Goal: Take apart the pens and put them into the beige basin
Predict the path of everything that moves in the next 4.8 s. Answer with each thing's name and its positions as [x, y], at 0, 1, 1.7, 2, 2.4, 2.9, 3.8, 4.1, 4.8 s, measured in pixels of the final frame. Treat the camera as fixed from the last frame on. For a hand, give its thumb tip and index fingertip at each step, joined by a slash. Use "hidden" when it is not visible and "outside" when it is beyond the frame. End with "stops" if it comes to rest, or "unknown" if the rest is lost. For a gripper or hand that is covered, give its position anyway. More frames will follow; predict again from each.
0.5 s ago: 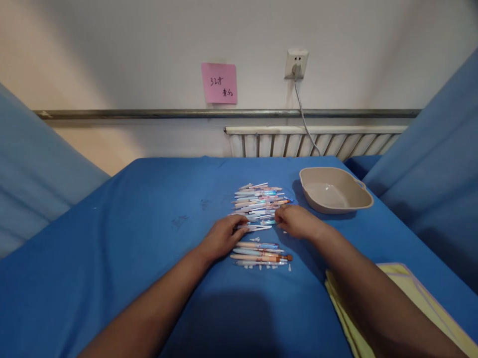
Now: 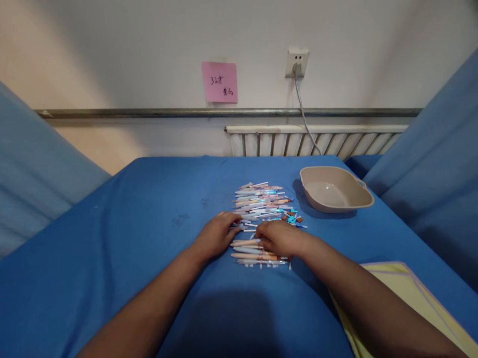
peach pen: [248, 243] [248, 243] [248, 243] [248, 243] [248, 243] [250, 238] [253, 228] [250, 224] [241, 232]
left hand: [240, 229]/[243, 223] [246, 232]/[251, 216] [239, 231]/[242, 224] [236, 231]/[237, 225] [228, 231]/[229, 229] [236, 232]/[240, 228] [245, 228]/[248, 216] [244, 228]/[245, 230] [235, 231]/[234, 232]
right hand: [261, 244]/[257, 240] [261, 231]/[260, 230] [278, 223]/[276, 222] [262, 233]/[260, 231] [268, 225]/[266, 222] [263, 240]/[261, 241] [262, 229]/[262, 231] [266, 224]/[267, 226] [263, 226]/[263, 229]

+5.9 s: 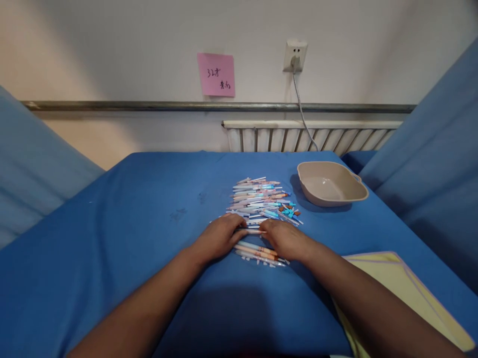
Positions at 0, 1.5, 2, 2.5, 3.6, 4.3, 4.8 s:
grey pen with clear top: [254, 232] [256, 229] [248, 229] [237, 234] hidden hidden hidden
light blue pen with brown end: [259, 248] [259, 248] [259, 248] [259, 248] [254, 238] [256, 235] [255, 229]
left hand: [246, 233]/[247, 230] [247, 227]/[251, 222] [247, 234]/[246, 231] [232, 234]/[230, 233] [239, 231]/[241, 227] [249, 238]/[252, 235] [243, 232]/[247, 228]
right hand: [263, 237]/[260, 236] [265, 230]/[264, 232] [275, 220]/[275, 221] [267, 229]/[267, 229] [267, 241]/[263, 239] [264, 237]/[263, 240] [268, 232]/[267, 233]

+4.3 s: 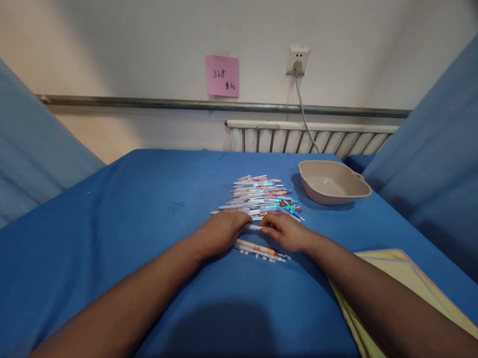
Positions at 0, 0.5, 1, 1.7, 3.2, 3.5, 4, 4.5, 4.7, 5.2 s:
light blue pen with brown end: [255, 228] [253, 223] [251, 223] [238, 228] hidden hidden hidden hidden hidden hidden
peach pen with orange band: [260, 248] [260, 248] [260, 248] [252, 245] [251, 223] [253, 228] [242, 225] hidden hidden hidden
translucent grey pen: [260, 254] [260, 254] [260, 254] [260, 254] [260, 254] [260, 254] [260, 254] [258, 244] [257, 244] [256, 228]
left hand: [247, 229]/[250, 227] [241, 223]/[245, 221] [245, 225]/[247, 220] [236, 222]/[237, 222] [240, 221]/[245, 219] [250, 230]/[250, 226] [243, 227]/[243, 224] [249, 248]/[250, 240] [249, 246]/[251, 242] [253, 231]/[251, 229]
right hand: [263, 230]/[262, 233] [267, 226]/[265, 226] [264, 230]/[263, 224] [258, 247]/[257, 239] [271, 224]/[270, 224] [269, 227]/[267, 222] [271, 226]/[272, 222] [266, 241]/[265, 239] [260, 254]/[261, 244] [263, 233]/[262, 235]

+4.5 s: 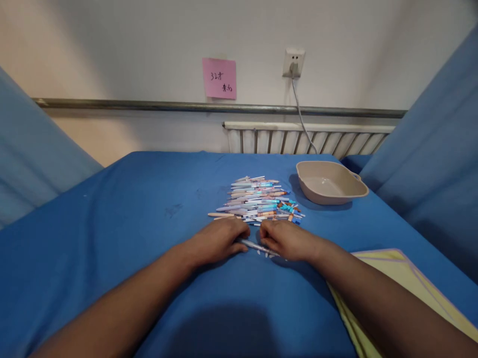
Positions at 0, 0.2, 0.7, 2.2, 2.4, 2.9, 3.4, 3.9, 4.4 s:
translucent grey pen: [255, 246] [255, 246] [253, 230] [258, 235] [255, 233] [248, 237] [250, 238] [238, 229] hidden
left hand: [247, 250]/[248, 241] [248, 247]/[249, 243] [251, 232]/[249, 231] [253, 241]/[256, 227] [251, 237]/[255, 231] [244, 243]/[248, 236] [247, 241]/[248, 234] [235, 229]/[235, 225] [247, 237]/[247, 229]
right hand: [264, 242]/[263, 241] [258, 256]/[260, 246] [261, 235]/[260, 236] [262, 239]/[263, 239] [260, 238]/[264, 238] [271, 236]/[270, 235] [264, 239]/[264, 238] [272, 231]/[270, 230] [269, 231]/[267, 226]

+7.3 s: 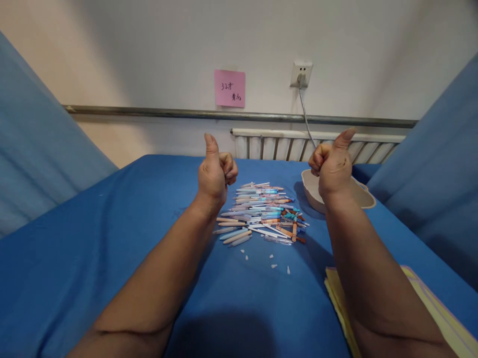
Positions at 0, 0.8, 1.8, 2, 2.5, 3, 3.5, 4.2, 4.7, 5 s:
white pen refill: hidden hidden hidden hidden [268, 229] [264, 215] [271, 205] [276, 200] [266, 214] [265, 219]
left hand: [209, 137]/[228, 172] [250, 167]/[243, 191] [241, 249]/[241, 244] [242, 250]/[243, 243] [240, 251]/[243, 248] [244, 254]/[245, 247] [255, 237]/[257, 236] [243, 215]/[240, 216] [242, 221]/[241, 219] [246, 225]/[245, 221]
right hand: [355, 130]/[321, 164] [288, 152]/[286, 177] [276, 233]/[274, 236] [277, 234]/[275, 235] [280, 233]/[278, 234] [276, 228]/[276, 227] [279, 210]/[281, 215] [287, 203]/[288, 207] [276, 214]/[278, 216] [273, 216]/[275, 218]

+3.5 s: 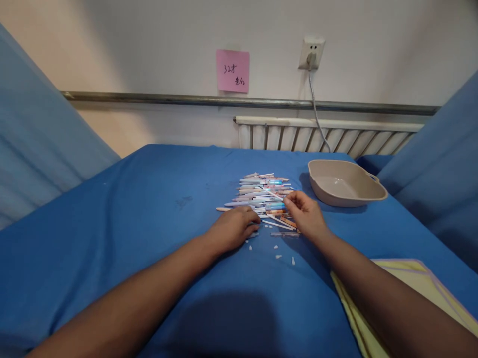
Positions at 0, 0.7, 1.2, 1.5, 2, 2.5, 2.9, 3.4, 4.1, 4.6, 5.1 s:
white pen refill: [275, 195] [281, 189] [270, 204] [269, 209] [270, 209] [268, 210] [263, 214] [260, 219] hidden hidden hidden
left hand: [258, 227]/[260, 226] [246, 205]/[243, 206] [245, 211]/[244, 208] [249, 215]/[247, 211] [250, 213]/[246, 210] [251, 214]/[246, 211] [252, 215]/[247, 212] [253, 220]/[250, 218] [254, 226]/[254, 216] [253, 238]/[251, 237] [251, 225]/[250, 225]
right hand: [284, 200]/[286, 205] [292, 193]/[293, 197] [281, 203]/[282, 206] [278, 206]/[279, 209] [277, 206]/[279, 209] [277, 205]/[279, 208] [273, 209]/[277, 213] [270, 223]/[269, 226] [268, 226]/[255, 215] [270, 221]/[260, 211] [274, 214]/[267, 205]

